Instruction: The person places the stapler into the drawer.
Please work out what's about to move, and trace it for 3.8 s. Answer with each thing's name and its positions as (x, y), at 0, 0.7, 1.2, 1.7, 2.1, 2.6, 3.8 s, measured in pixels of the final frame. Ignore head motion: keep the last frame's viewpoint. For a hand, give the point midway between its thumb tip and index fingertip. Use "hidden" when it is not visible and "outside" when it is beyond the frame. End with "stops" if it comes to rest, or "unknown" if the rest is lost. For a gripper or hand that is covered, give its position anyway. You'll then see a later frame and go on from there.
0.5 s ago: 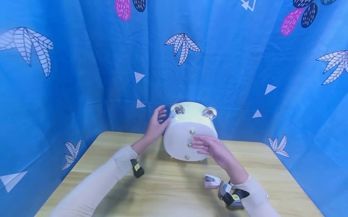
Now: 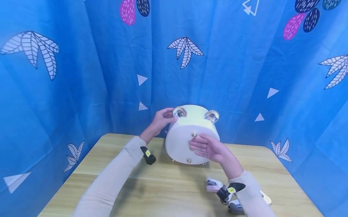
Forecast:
white arched drawer with gold knob: (194, 133) (193, 133) (194, 138) (193, 145) (194, 150) (194, 152) (194, 153)
right hand: (193, 137) (190, 135) (192, 143) (191, 152) (193, 158) (193, 161) (218, 180)

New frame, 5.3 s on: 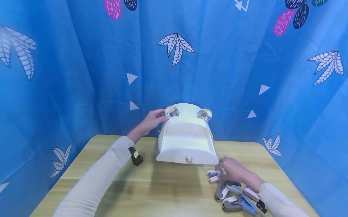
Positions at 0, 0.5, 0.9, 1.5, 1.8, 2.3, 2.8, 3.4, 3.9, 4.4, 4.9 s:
pink and white mini stapler: (215, 177) (215, 176) (219, 173) (226, 156) (227, 146) (222, 136) (207, 131) (191, 132) (182, 133) (176, 137) (174, 139)
right hand: (215, 176) (216, 176) (219, 175) (226, 158) (228, 148) (224, 138) (210, 133) (193, 132) (183, 132) (177, 135) (175, 137)

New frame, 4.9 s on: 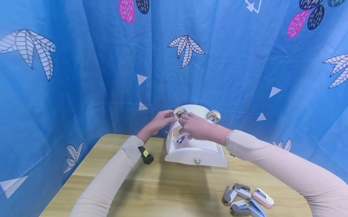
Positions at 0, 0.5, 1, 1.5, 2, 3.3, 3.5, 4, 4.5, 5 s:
gray and white mini stapler: (229, 196) (229, 196) (229, 196) (229, 196) (229, 196) (228, 193) (228, 192) (224, 190) (226, 185) (232, 166)
right hand: (183, 138) (182, 137) (196, 131) (233, 140) (232, 171) (229, 191) (228, 191) (226, 189) (229, 185) (235, 167)

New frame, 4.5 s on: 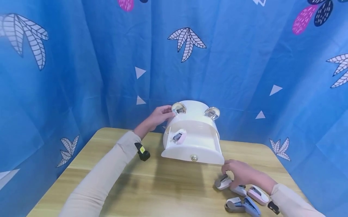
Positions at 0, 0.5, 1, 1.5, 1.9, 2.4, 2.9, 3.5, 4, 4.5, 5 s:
gray and white mini stapler: (223, 182) (229, 164) (235, 139) (224, 130) (214, 132) (209, 136) (206, 136) stops
right hand: (226, 182) (232, 165) (239, 142) (229, 130) (217, 134) (212, 136) (208, 137) stops

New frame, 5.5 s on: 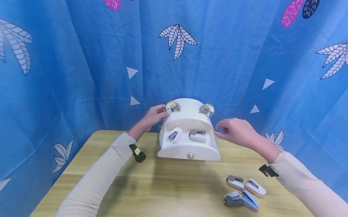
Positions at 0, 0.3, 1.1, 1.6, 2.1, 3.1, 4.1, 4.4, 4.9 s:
white arched drawer with gold knob: (189, 149) (189, 149) (189, 150) (189, 150) (189, 141) (188, 129) stops
right hand: (214, 134) (217, 141) (190, 165) (186, 163) (186, 152) (185, 135) (187, 143) (183, 147) (182, 146)

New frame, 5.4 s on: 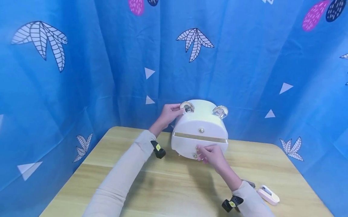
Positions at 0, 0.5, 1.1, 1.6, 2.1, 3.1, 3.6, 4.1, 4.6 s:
white rectangular drawer with gold knob: (198, 146) (200, 151) (200, 155) stops
gray and white mini stapler: (251, 185) (251, 185) (251, 185) (251, 185) (251, 185) (247, 182) (244, 173) (235, 142) (220, 140)
right hand: (195, 150) (195, 163) (197, 168) (232, 175) (239, 178) (245, 185) (242, 175) (234, 144) (218, 145)

